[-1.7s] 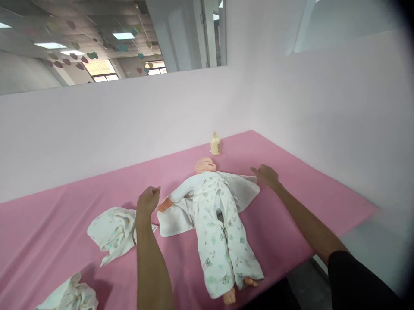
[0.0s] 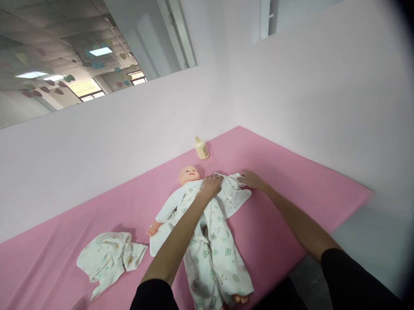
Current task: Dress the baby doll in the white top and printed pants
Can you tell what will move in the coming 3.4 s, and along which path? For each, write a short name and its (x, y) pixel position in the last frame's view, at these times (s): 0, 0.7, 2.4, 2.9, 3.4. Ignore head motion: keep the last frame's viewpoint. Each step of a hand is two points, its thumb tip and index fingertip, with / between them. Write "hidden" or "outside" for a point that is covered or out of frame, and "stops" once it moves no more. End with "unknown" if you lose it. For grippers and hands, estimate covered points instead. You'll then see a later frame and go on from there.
left hand: (218, 186)/(221, 180) (227, 188)/(223, 181) (227, 184)/(224, 176) (209, 191)/(207, 185) (178, 214)/(181, 210)
right hand: (239, 177)/(243, 180) (232, 179)/(237, 178) (237, 177)/(239, 178) (239, 179)/(238, 178) (214, 197)/(214, 199)

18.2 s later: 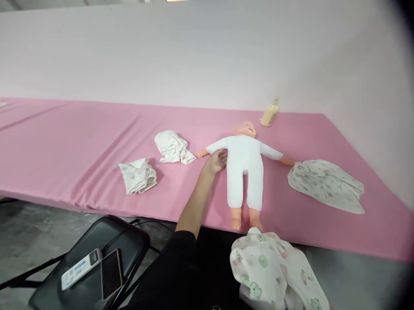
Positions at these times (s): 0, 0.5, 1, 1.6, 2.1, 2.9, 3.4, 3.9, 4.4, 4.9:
printed baby pants: hidden (257, 249) (267, 237) (268, 234) (245, 208) (265, 199) (307, 174) (261, 214) (282, 204) (322, 178)
left hand: (223, 149)/(226, 152) (224, 216)/(238, 215) (243, 254)/(250, 233) (236, 225)/(233, 217) (222, 167)/(214, 169) (299, 136)/(289, 131) (295, 192)/(291, 175) (281, 189)/(268, 192) (267, 177)/(261, 156) (239, 174)/(236, 166)

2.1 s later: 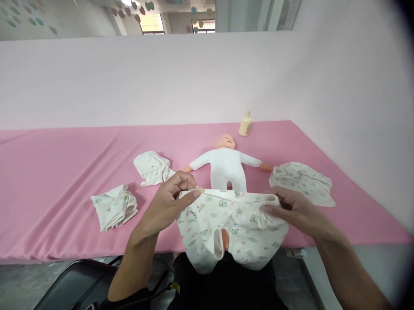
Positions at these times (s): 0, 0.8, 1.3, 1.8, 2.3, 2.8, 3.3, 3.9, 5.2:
printed baby pants: (231, 226) (245, 216) (280, 183) (246, 230) (266, 214) (300, 179) stops
left hand: (201, 189)/(194, 191) (257, 158)/(250, 153) (270, 204)/(267, 185) (257, 203)/(247, 208) (245, 192)/(238, 170) (221, 191)/(219, 182) (213, 196)/(208, 193) (205, 204)/(201, 209) (203, 211)/(204, 207)
right hand: (265, 209)/(267, 208) (271, 183)/(266, 171) (337, 115)/(327, 114) (285, 178)/(277, 173) (287, 201)/(276, 191) (320, 189)/(330, 188) (308, 206)/(314, 201) (303, 208)/(309, 199) (250, 263)/(240, 255)

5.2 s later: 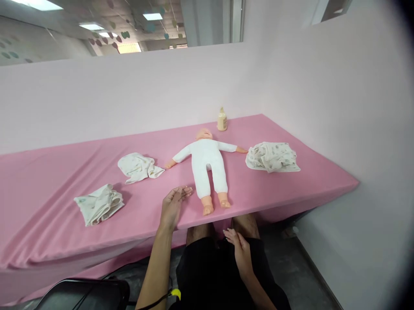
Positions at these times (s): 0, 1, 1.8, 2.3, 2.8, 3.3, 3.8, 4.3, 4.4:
right hand: (234, 232)/(227, 230) (223, 242)/(218, 242) (222, 242)/(218, 242) (222, 243)/(217, 242) stops

